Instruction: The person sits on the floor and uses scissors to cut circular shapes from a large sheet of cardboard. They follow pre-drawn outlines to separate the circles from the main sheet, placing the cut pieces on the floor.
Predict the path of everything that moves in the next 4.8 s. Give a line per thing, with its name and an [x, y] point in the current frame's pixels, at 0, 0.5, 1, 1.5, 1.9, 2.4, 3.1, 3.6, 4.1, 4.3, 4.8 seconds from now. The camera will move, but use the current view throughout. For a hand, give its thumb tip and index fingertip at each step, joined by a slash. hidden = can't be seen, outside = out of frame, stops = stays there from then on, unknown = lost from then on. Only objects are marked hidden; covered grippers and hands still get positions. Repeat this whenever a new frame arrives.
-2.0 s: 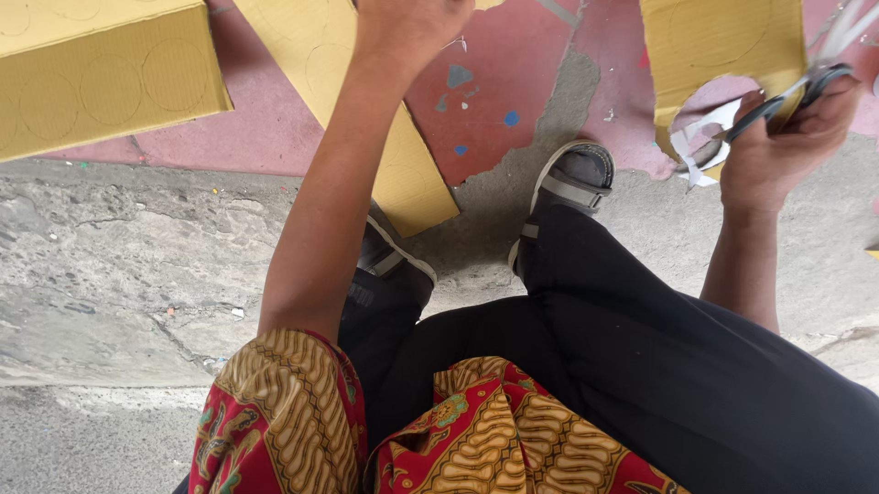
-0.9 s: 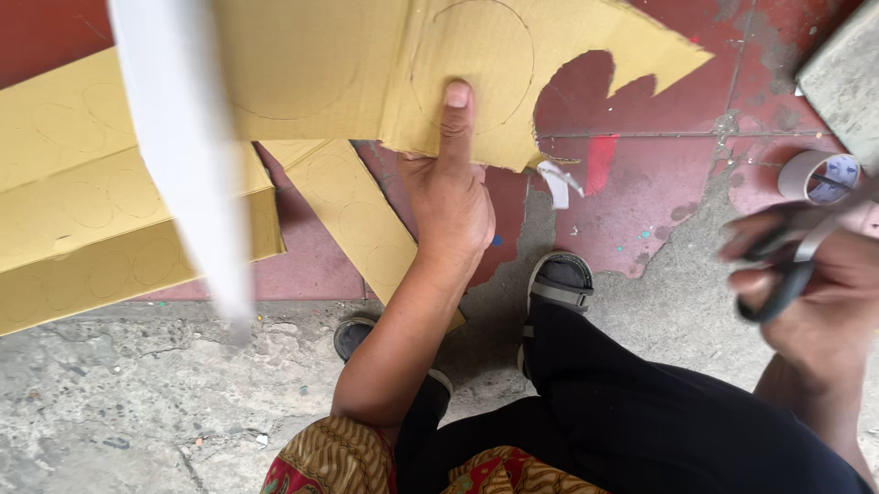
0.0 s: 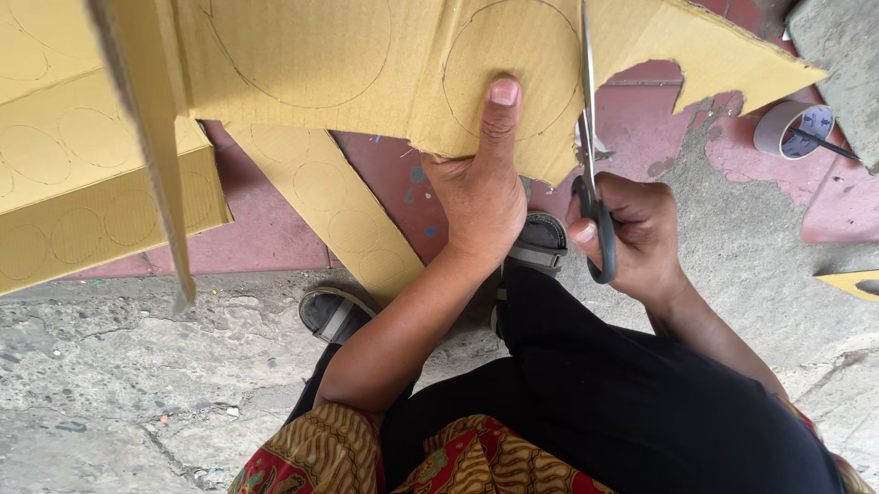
black-handled scissors: [589, 162] [598, 148] [607, 156] [602, 158] [629, 150] [637, 154] [636, 157] [653, 162] [656, 167] [653, 167] [647, 169]
yellow cardboard sheet with cut-outs: [398, 69] [437, 72] [526, 96] [489, 86] [532, 103] [553, 106] [559, 98] [578, 107] stops
left hand: [509, 96]/[508, 88] [563, 106]/[554, 99] [573, 125]/[575, 124] [529, 98]/[530, 91] [554, 103]/[554, 100] [564, 117]/[564, 102] [567, 114]/[568, 92] [585, 132]/[585, 115] [592, 136]/[591, 122] [591, 136]/[592, 119] [581, 129]/[581, 110]
right hand: [569, 231]/[578, 229] [581, 218]/[574, 223] [594, 222]/[580, 210] [597, 226]/[580, 224] [655, 224]/[612, 217] [629, 240]/[609, 213] [623, 230]/[607, 211] [646, 251]/[612, 206] [652, 247]/[615, 209] [650, 252]/[621, 210] [649, 252]/[624, 217]

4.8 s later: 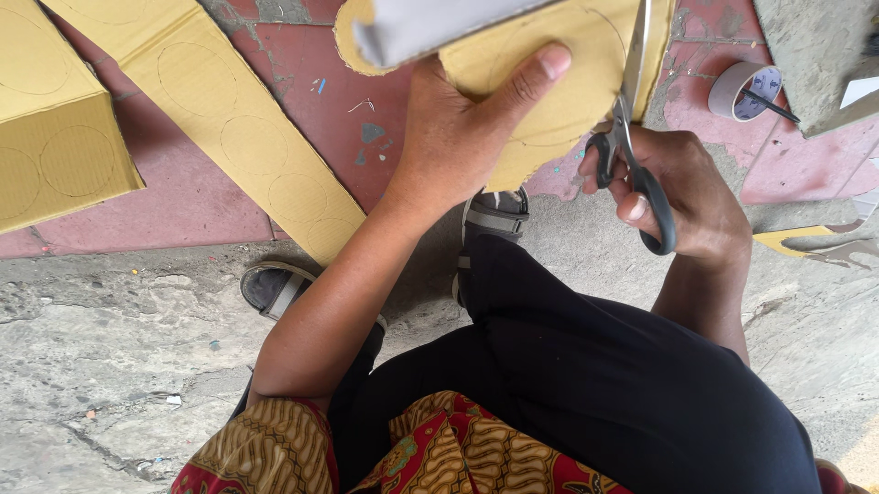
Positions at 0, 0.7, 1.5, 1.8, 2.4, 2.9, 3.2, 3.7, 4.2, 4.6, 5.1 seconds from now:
black-handled scissors: [622, 121] [626, 125] [623, 137] [623, 145] [612, 155] [624, 142] [640, 132] [677, 106] [634, 122] [604, 112] [612, 104]
yellow cardboard sheet with cut-outs: [556, 48] [563, 48] [574, 46] [581, 50] [588, 59] [647, 60] [413, 139] outside [679, 28] [614, 49] [620, 60]
left hand: [558, 69]/[555, 50] [563, 75]/[560, 49] [575, 108]/[565, 77] [575, 119]/[565, 82] [572, 137]/[555, 93] [573, 147]/[518, 81] [600, 156]/[553, 94] [640, 179]/[571, 152] [604, 127]/[586, 142] [573, 53]/[572, 69] [589, 56]/[583, 78]
right hand: [625, 213]/[593, 176] [614, 208]/[596, 186] [609, 223]/[599, 188] [618, 235]/[600, 192] [607, 232]/[600, 182] [621, 219]/[622, 174] [504, 239]/[487, 171] [667, 212]/[596, 190] [684, 233]/[576, 194] [633, 213]/[560, 168] [626, 205]/[570, 180]

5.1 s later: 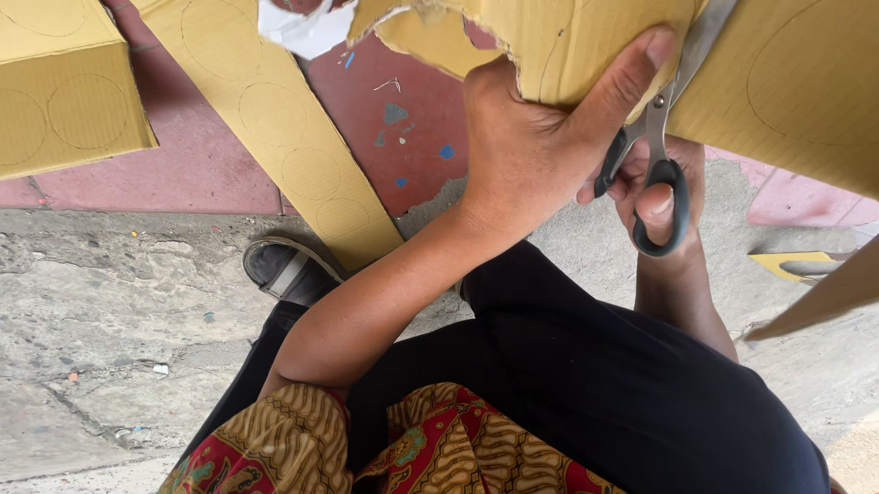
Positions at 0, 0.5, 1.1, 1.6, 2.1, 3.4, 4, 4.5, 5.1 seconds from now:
black-handled scissors: [658, 104] [657, 107] [588, 72] [618, 61] [622, 76] [629, 78] [624, 77] [611, 78] [608, 80]
yellow cardboard sheet with cut-outs: [687, 55] [701, 77] [682, 47] [703, 49] [723, 52] [739, 40] [742, 53] [722, 67] [681, 89]
left hand: [657, 46]/[639, 72] [640, 23]/[599, 17] outside [592, 10]/[550, 7] [598, 25]/[581, 24] [604, 27]/outside [608, 22]/[595, 20] outside [606, 16]/outside
right hand: [665, 209]/[599, 180] [754, 170]/[592, 200] [655, 127]/[547, 167] [714, 110]/[560, 167] [667, 172]/[581, 162] [612, 144]/[594, 127] [634, 168]/[581, 136] [608, 153]/[569, 134] [673, 137]/[555, 174]

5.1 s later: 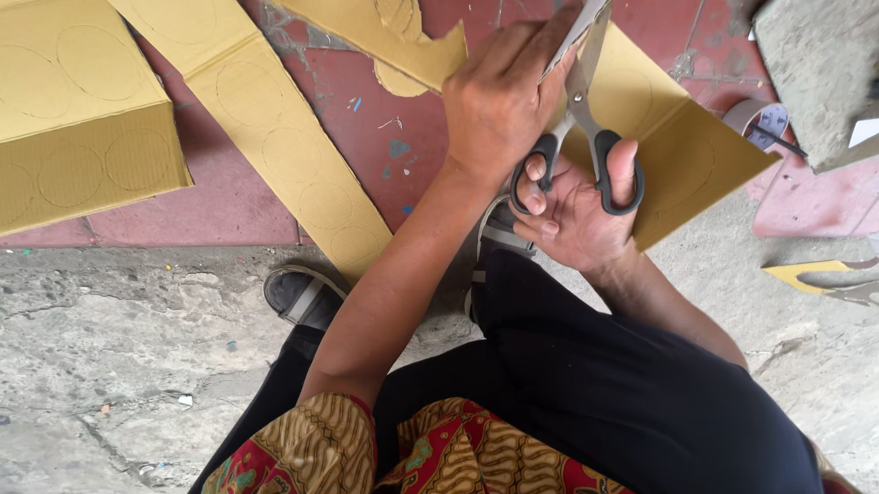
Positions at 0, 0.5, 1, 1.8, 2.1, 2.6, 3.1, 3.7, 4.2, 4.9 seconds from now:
black-handled scissors: [578, 102] [581, 87] [574, 103] [589, 108] [580, 111] [591, 114] [584, 122] [584, 118] [583, 125] [584, 117]
yellow cardboard sheet with cut-outs: [639, 103] [610, 63] [629, 91] [622, 94] [609, 90] [566, 121] [558, 119] [605, 53] stops
left hand: [567, 48]/[566, 14] outside/[495, 6] [521, 28]/[517, 24] [563, 61]/[561, 48] [555, 55]/[553, 45] [565, 51]/[557, 31] [560, 78]/[542, 46] [554, 60]/[558, 53] [563, 70]/[559, 55] [550, 50]/[551, 42]
right hand: [643, 147]/[540, 187] [612, 160]/[556, 168] [606, 181]/[560, 178] [595, 187]/[559, 169] [568, 178]/[555, 171] [580, 182]/[564, 168] [573, 190]/[571, 175] [583, 191]/[562, 173] [572, 195]/[558, 177] [570, 181]/[565, 173]

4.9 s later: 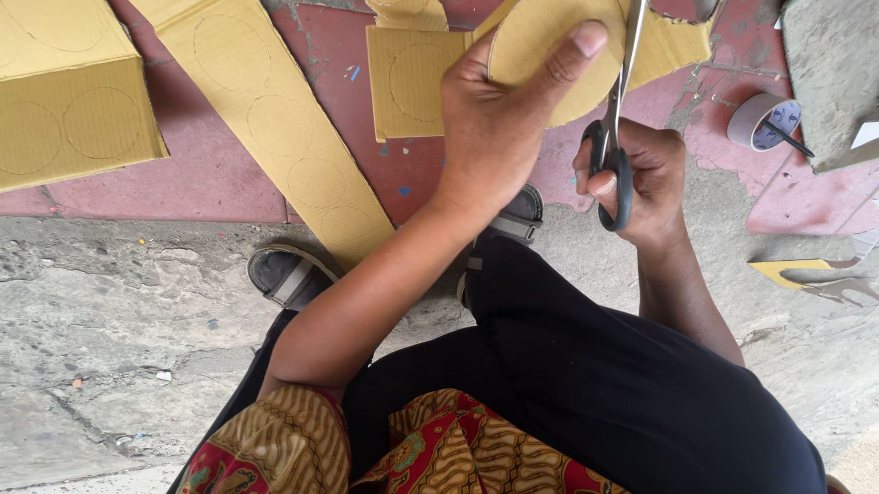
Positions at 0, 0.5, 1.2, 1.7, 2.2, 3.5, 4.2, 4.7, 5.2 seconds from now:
black-handled scissors: [614, 113] [625, 110] [759, 138] [731, 125] [756, 106] [672, 69] [600, 123] [551, 169] [540, 149]
yellow cardboard sheet with cut-outs: [652, 48] [662, 86] [612, 69] [598, 46] [598, 46] [542, 9] [505, 42] [471, 28] [512, 58]
yellow cardboard circle: [556, 58] [561, 62] [504, 66] [461, 24] outside hidden hidden hidden hidden
left hand: [596, 38]/[592, 27] [605, 55]/[592, 31] [514, 77]/[505, 42] [379, 29]/[351, 41] [636, 115]/[636, 95] outside outside/[444, 6] outside/[368, 11] outside/[386, 19]
right hand: [594, 184]/[583, 170] [609, 194]/[590, 172] [746, 160]/[721, 163] [735, 144]/[696, 149] [736, 123]/[707, 118] [635, 92]/[644, 75] [581, 203]/[557, 173] [570, 225]/[542, 219] [538, 207]/[531, 196]

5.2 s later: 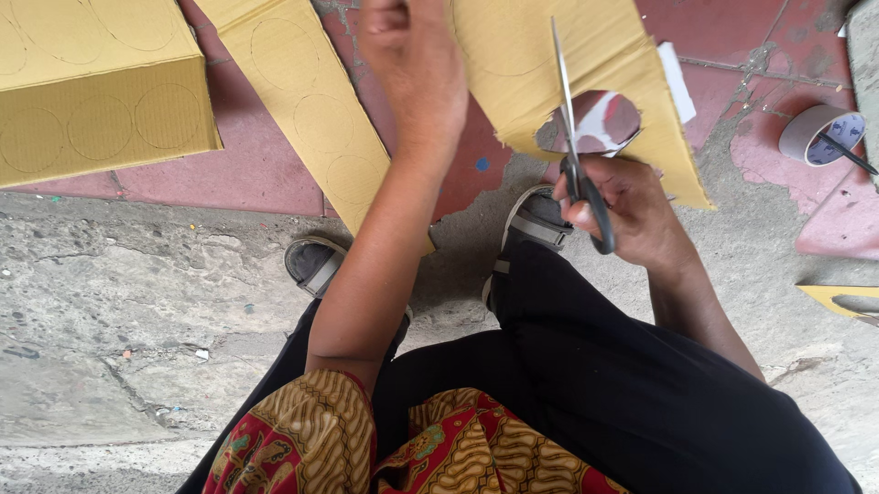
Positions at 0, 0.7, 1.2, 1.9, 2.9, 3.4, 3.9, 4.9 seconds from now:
black-handled scissors: [573, 154] [578, 151] [587, 153] [603, 129] [613, 125] [627, 143] [635, 142] [637, 141]
yellow cardboard sheet with cut-outs: [549, 62] [558, 70] [563, 71] [565, 76] [562, 82] hidden hidden [607, 97]
left hand: outside/[428, 23] outside/[407, 32] outside/[431, 40] outside/[470, 36] outside/[472, 19] unknown
right hand: [567, 211]/[561, 200] [554, 210]/[558, 200] [569, 209]/[560, 196] [615, 189]/[567, 193] [587, 192]/[586, 191] [615, 235]/[598, 193] [612, 213]/[605, 197] [629, 216]/[611, 196]

